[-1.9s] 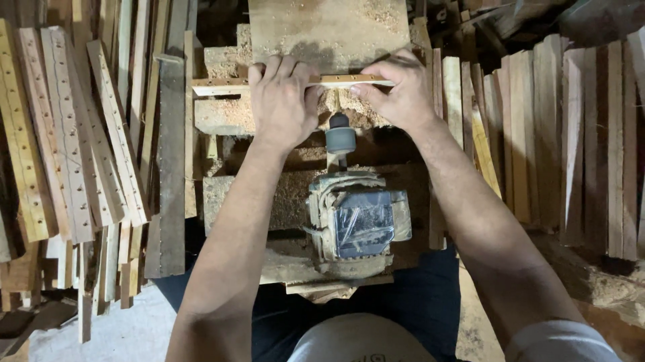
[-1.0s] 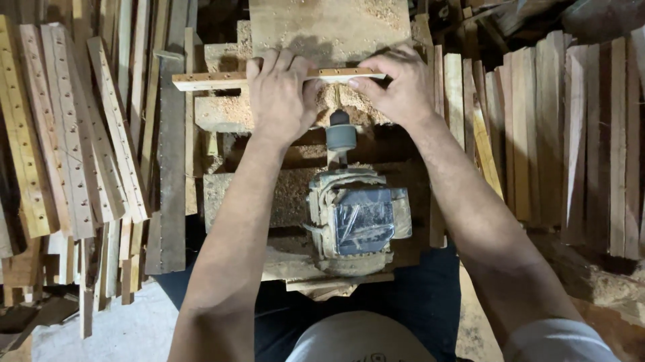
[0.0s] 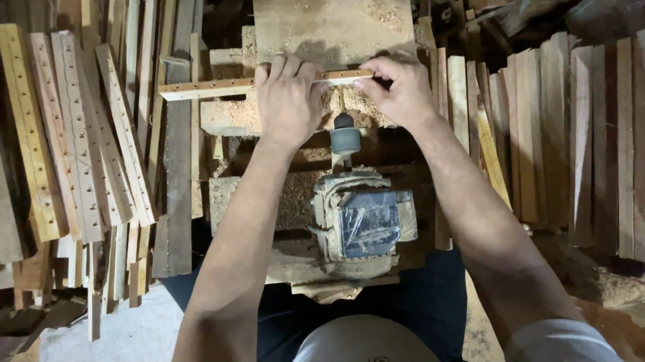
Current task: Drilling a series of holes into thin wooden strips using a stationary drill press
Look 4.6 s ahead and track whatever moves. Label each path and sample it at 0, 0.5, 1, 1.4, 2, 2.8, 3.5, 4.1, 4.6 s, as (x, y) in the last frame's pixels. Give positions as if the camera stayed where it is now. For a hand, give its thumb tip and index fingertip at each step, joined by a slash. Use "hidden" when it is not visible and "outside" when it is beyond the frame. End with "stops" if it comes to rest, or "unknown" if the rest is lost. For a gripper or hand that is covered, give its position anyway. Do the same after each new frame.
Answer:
thin wooden strip with orange-brown drilled edge: (266, 85) (267, 86) (253, 83) (248, 88) (249, 86) (259, 47) (106, 125) (112, 154) (112, 154)
bright yellow wooden strip: (490, 156) (490, 156) (490, 156) (490, 156) (490, 156) (490, 156) (490, 156) (490, 156) (503, 194)
left hand: (327, 79)/(321, 72) (328, 85)/(320, 78) (332, 78)/(320, 70) (326, 84)/(315, 76) (324, 85)/(320, 76) (225, 105)/(222, 101) (134, 191)/(105, 200) (228, 168)/(205, 153) (474, 196)/(456, 171)
right hand: (355, 86)/(358, 73) (358, 88)/(361, 77) (356, 86)/(352, 67) (352, 84)/(352, 70) (353, 88)/(355, 72) (342, 62)/(349, 60) (100, 138)/(117, 119) (213, 153)/(198, 139) (497, 152)/(499, 144)

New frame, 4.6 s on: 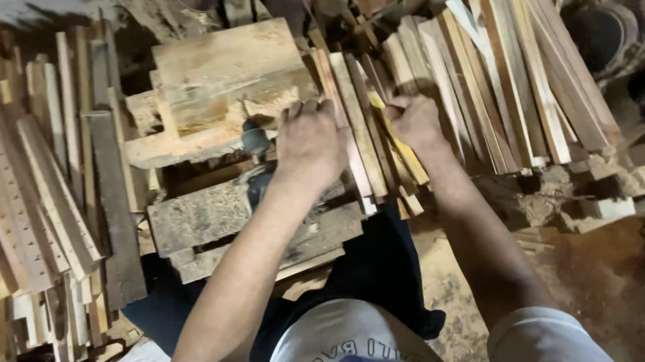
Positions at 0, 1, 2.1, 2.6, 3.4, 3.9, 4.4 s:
pale yellow wooden strip: (358, 124) (344, 121) (333, 127) (335, 126) (329, 126) (331, 128) (342, 123)
pink and orange wooden strip: (343, 126) (334, 118) (374, 104) (391, 97) stops
gray-beige wooden strip: hidden (376, 120) (366, 114) (366, 112) (363, 107) (368, 108) (379, 114)
left hand: (348, 138)/(332, 123) (356, 155)/(335, 145) (356, 149)/(343, 133) (361, 156)/(340, 136) (343, 161)/(326, 142) (342, 158)/(327, 141) (364, 136)/(347, 128)
right hand: (384, 110)/(384, 103) (380, 119)/(381, 112) (369, 118)/(370, 114) (373, 123)/(374, 119) (361, 140)/(358, 141) (356, 149)/(371, 153) (371, 120)/(386, 109)

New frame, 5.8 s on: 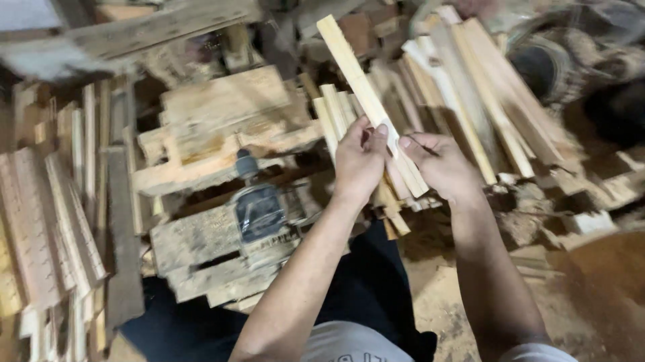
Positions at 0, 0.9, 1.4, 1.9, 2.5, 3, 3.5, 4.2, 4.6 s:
pale yellow wooden strip: (372, 106) (234, 123) (212, 63) (264, 115) (278, 109) (280, 110) (281, 112) (269, 113) (269, 115)
left hand: (384, 127)/(374, 116) (176, 147)/(173, 142) (188, 150)/(179, 135) (219, 137)/(215, 126) (227, 136)/(220, 124) (229, 137)/(223, 126) (228, 140)/(223, 128) stops
right hand: (402, 136)/(393, 146) (249, 111)/(262, 129) (237, 96)/(227, 71) (248, 128)/(239, 110) (251, 128)/(250, 109) (251, 129)/(252, 111) (252, 131)/(254, 113) (256, 127)/(258, 108) (257, 128)/(260, 110)

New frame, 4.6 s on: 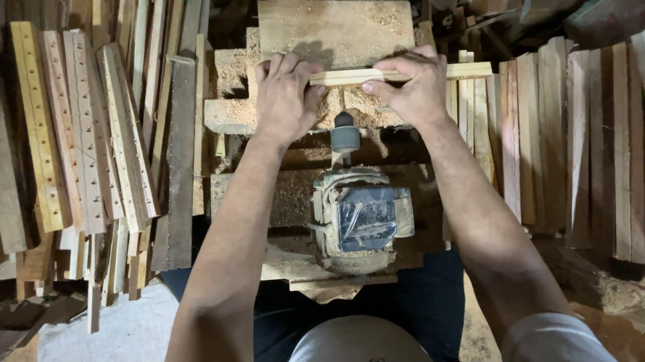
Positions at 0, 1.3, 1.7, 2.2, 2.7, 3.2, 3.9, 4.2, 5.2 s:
pale yellow wooden strip: (390, 74) (378, 73) (376, 78) (362, 73) (361, 74) (355, 74) (349, 74) (349, 75) (340, 75)

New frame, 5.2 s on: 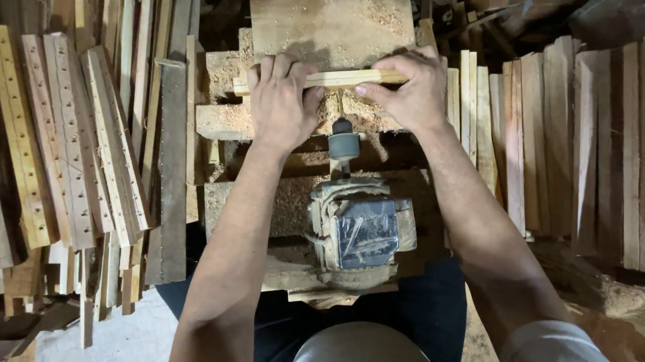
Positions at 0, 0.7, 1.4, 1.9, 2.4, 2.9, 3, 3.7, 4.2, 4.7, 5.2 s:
pale yellow wooden strip: (338, 78) (325, 77) (319, 81) (307, 77) (302, 82) (299, 87) (297, 84) (281, 84) (280, 86) (263, 85) (262, 88)
left hand: (321, 92)/(309, 73) (328, 87)/(311, 69) (321, 91)/(311, 74) (304, 85)/(309, 67) (322, 92)/(312, 72) stops
right hand: (361, 91)/(376, 65) (359, 87)/(369, 65) (356, 91)/(369, 70) (359, 90)/(368, 66) (356, 92)/(366, 69) (357, 94)/(365, 73) (358, 90)/(367, 60) (356, 90)/(364, 68) (357, 93)/(365, 70) (354, 90)/(359, 70) (355, 92)/(359, 72)

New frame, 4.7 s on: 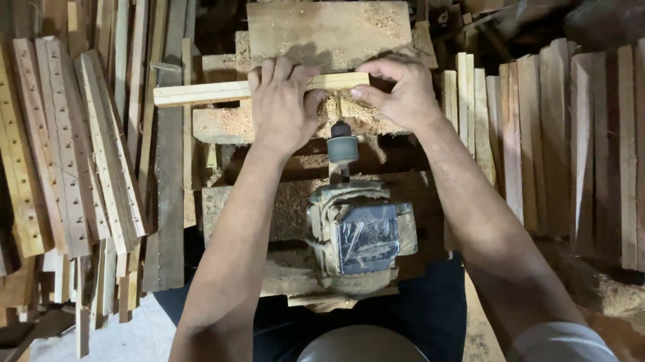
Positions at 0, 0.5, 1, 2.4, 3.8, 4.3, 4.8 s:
pale yellow wooden strip: (261, 88) (260, 92) (245, 87) (246, 91) (409, 77) (413, 77) (412, 81)
right hand: (352, 93)/(357, 73) (353, 95)/(357, 76) (349, 90)/(346, 69) (348, 86)/(344, 68) (353, 90)/(373, 70) (357, 92)/(376, 76) (356, 95)/(378, 82)

